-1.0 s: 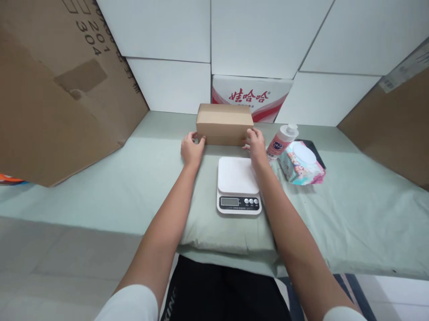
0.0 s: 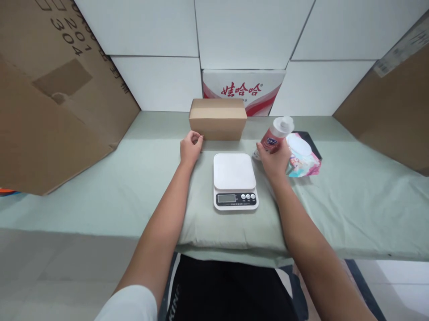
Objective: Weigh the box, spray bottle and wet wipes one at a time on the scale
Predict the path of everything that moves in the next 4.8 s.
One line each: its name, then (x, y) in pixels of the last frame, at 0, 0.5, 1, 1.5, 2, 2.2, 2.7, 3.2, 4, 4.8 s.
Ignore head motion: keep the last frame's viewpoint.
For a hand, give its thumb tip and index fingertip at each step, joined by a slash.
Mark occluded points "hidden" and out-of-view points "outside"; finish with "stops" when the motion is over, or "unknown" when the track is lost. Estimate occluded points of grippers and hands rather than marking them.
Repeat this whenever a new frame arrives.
white bottle with pink label: (273, 137) (247, 146) (246, 144) (269, 133) stops
pack of wet wipes: (302, 155) (302, 155) (302, 155) (302, 155) (291, 152) (291, 152) (307, 178) (229, 165) (230, 165) (303, 168)
left hand: (203, 136)/(200, 139) (204, 137)/(201, 140) (202, 136)/(200, 139) (202, 136)/(200, 139) (201, 136)/(200, 138) (201, 136)/(200, 139) (201, 136)/(200, 138) (201, 135)/(200, 138) (201, 135)/(200, 138) (221, 147)/(220, 152)
right hand: (258, 143)/(269, 145) (230, 159)/(242, 154) (235, 161)/(241, 154) (255, 145)/(263, 139) (278, 145)/(302, 135) (275, 154)/(299, 141) (304, 177)/(308, 161) (237, 175)/(224, 151) (235, 177)/(224, 148) (274, 143)/(296, 125)

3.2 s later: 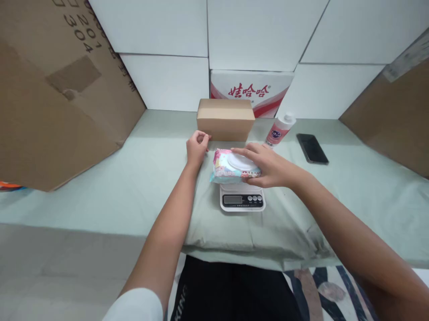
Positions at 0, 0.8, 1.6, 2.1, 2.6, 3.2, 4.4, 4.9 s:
white bottle with pink label: (279, 131) (279, 131) (279, 131) (282, 134) (250, 149) (250, 149) (281, 127) (281, 127)
pack of wet wipes: (237, 167) (238, 166) (311, 171) stops
left hand: (208, 135)/(206, 138) (207, 135)/(207, 138) (227, 148)/(226, 152) (229, 149)/(227, 153) (229, 150)/(226, 156) (230, 145)/(230, 156) (187, 123)/(189, 119) (197, 124)/(199, 118)
right hand: (245, 177)/(232, 152) (243, 178)/(233, 149) (282, 145)/(305, 128) (263, 143)/(270, 141) (235, 167)/(238, 160) (237, 175)/(239, 164) (262, 141)/(273, 131) (242, 115)/(256, 108)

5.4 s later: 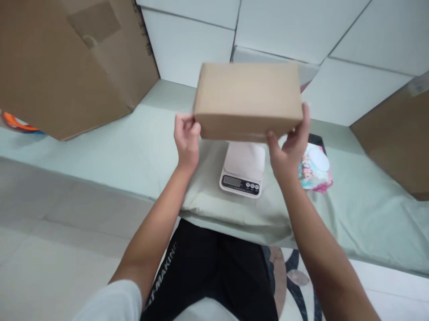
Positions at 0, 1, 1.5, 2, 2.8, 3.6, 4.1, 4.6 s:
small brown cardboard box: (248, 101) (260, 142) (255, 133) (235, 108) (239, 104) stops
white bottle with pink label: (295, 119) (295, 119) (295, 119) (295, 119) (288, 123) (258, 137) (259, 136) (286, 122)
left hand: (200, 123)/(196, 123) (215, 157)/(212, 146) (208, 145)/(207, 131) (208, 109)/(208, 107) (227, 128)/(229, 126) (230, 134)/(232, 135) stops
right hand: (269, 133)/(302, 102) (275, 174)/(292, 162) (273, 167)/(290, 146) unknown

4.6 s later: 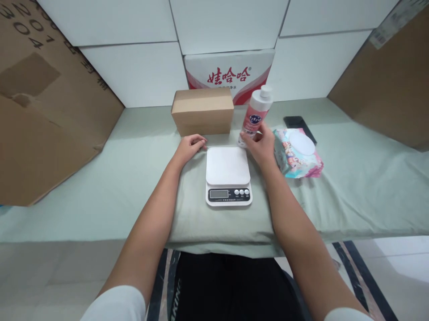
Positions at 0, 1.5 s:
right hand: (240, 134)/(247, 130) (249, 132)/(259, 119)

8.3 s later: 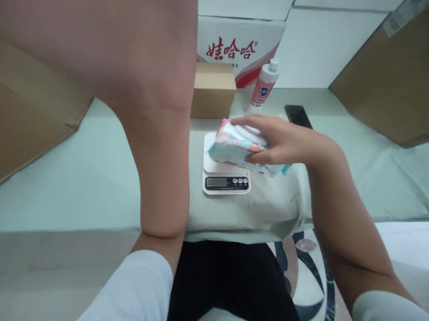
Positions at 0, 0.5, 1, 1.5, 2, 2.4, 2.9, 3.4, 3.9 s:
white bottle with pink label: (263, 88) (263, 88) (263, 88) (263, 88) (263, 88) (263, 88) (263, 88) (256, 106) (247, 127)
pack of wet wipes: (245, 148) (229, 145) (229, 145) (229, 145) (233, 146) (310, 148) (294, 131) stops
right hand: (246, 161)/(230, 126) (251, 153)/(255, 108) (246, 169)/(250, 122) (241, 166)/(249, 123) (244, 168)/(258, 127) (297, 167)/(332, 149) (286, 147)/(310, 125) unknown

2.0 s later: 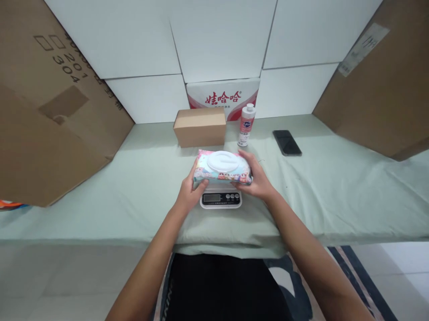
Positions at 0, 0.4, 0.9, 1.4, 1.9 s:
white bottle with pink label: (246, 125) (246, 125) (246, 125) (239, 137) (230, 153)
pack of wet wipes: (223, 168) (285, 166) (274, 152) (271, 151) (271, 151)
left hand: (208, 178)/(201, 160) (276, 151)/(263, 144) (284, 219)/(287, 200) (272, 299)/(263, 288) (274, 299)/(265, 290)
right hand: (232, 184)/(237, 152) (278, 182)/(305, 165) (268, 166)/(287, 147) unknown

